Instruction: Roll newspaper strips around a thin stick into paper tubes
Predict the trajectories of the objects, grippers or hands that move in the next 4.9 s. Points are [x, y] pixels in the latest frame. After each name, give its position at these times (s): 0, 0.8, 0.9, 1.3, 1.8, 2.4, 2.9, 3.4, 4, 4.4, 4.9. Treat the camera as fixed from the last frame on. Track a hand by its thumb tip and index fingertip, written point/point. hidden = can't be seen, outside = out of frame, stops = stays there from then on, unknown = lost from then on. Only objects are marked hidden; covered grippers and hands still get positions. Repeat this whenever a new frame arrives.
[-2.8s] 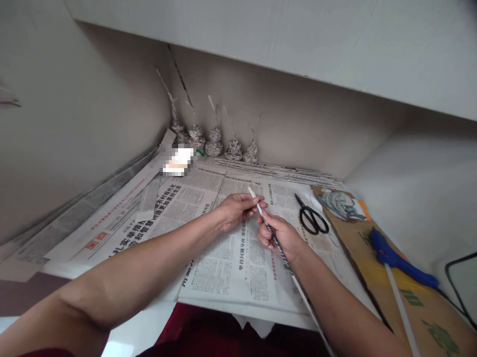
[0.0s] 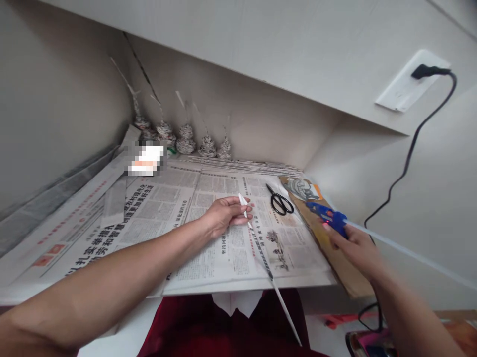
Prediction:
rolled newspaper tube: [269, 271] [269, 271] [269, 270] [269, 270] [269, 271] [270, 271] [272, 272] [271, 272] [270, 271] [273, 269] [280, 269]
blue hot glue gun: hidden [280, 226] [280, 226] [285, 225] [281, 226] [282, 227] [325, 231] [332, 226] [335, 229] stops

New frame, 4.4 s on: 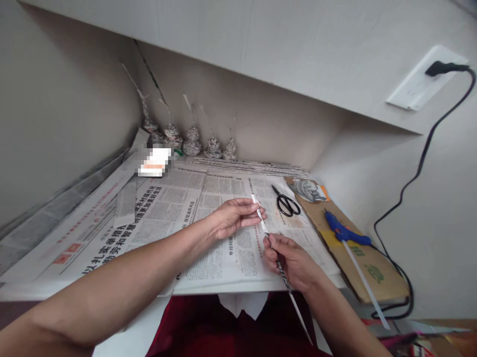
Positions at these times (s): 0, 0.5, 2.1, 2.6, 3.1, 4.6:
rolled newspaper tube: [282, 271] [289, 272] [311, 252] hidden hidden hidden
left hand: [258, 207]/[259, 205] [258, 207]/[258, 206] [241, 189]/[235, 192] [236, 202]/[239, 204] [239, 199]/[241, 200] [147, 179]/[147, 181]
right hand: [271, 235]/[267, 245] [268, 235]/[263, 243] [302, 209]/[299, 213] [264, 165]/[262, 170] [256, 188]/[253, 190] [257, 189]/[253, 191]

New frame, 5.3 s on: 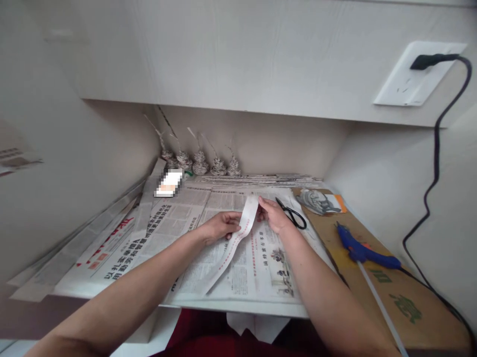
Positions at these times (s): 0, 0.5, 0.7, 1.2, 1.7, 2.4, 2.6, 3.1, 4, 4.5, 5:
newspaper strip with green print: [237, 241] [242, 240] [250, 234] [243, 255] [238, 261] [198, 239] [215, 241] [218, 239] [219, 240] [209, 205] [208, 289]
newspaper strip with red text: [233, 248] [236, 256] [236, 256] [224, 230] [216, 215] [139, 208] [185, 195] [195, 199] [202, 196] [196, 189] [196, 189]
left hand: [244, 228]/[250, 216] [243, 218]/[243, 211] [241, 214]/[241, 217] [213, 191]/[208, 190] [190, 182]/[188, 184] [158, 160]/[158, 161] [188, 175]/[186, 169] [201, 198]/[202, 191] [204, 197]/[203, 197] [144, 206]/[157, 204] [107, 339]/outside
right hand: [259, 198]/[256, 207] [250, 206]/[252, 208] [244, 210]/[253, 214] [248, 208]/[249, 208] stops

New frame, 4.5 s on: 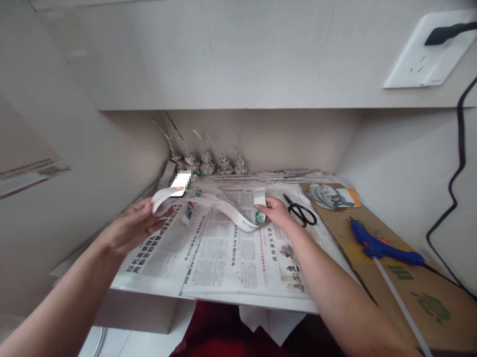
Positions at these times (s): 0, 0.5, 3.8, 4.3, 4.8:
newspaper strip with green print: [216, 203] [218, 283] hidden hidden [238, 270]
left hand: [155, 205]/[168, 203] [130, 324]/[113, 356] [318, 179]/[311, 186] [336, 178]/[325, 182] [292, 174]/[288, 186]

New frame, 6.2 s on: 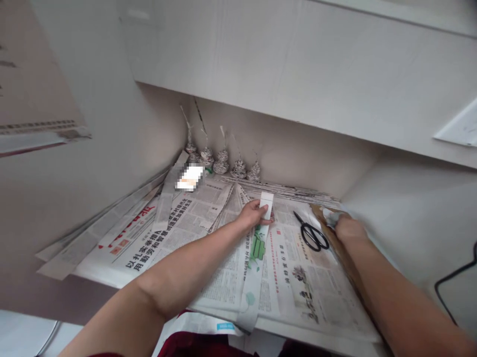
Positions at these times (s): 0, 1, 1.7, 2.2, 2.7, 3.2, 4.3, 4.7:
newspaper strip with green print: [251, 288] [241, 294] [233, 287] stops
left hand: [269, 206]/[269, 207] [279, 217]/[279, 222] [281, 220]/[276, 226] [281, 222]/[277, 227] [281, 224]/[277, 228] [281, 216]/[278, 223] [278, 222]/[276, 225] [280, 224]/[278, 227]

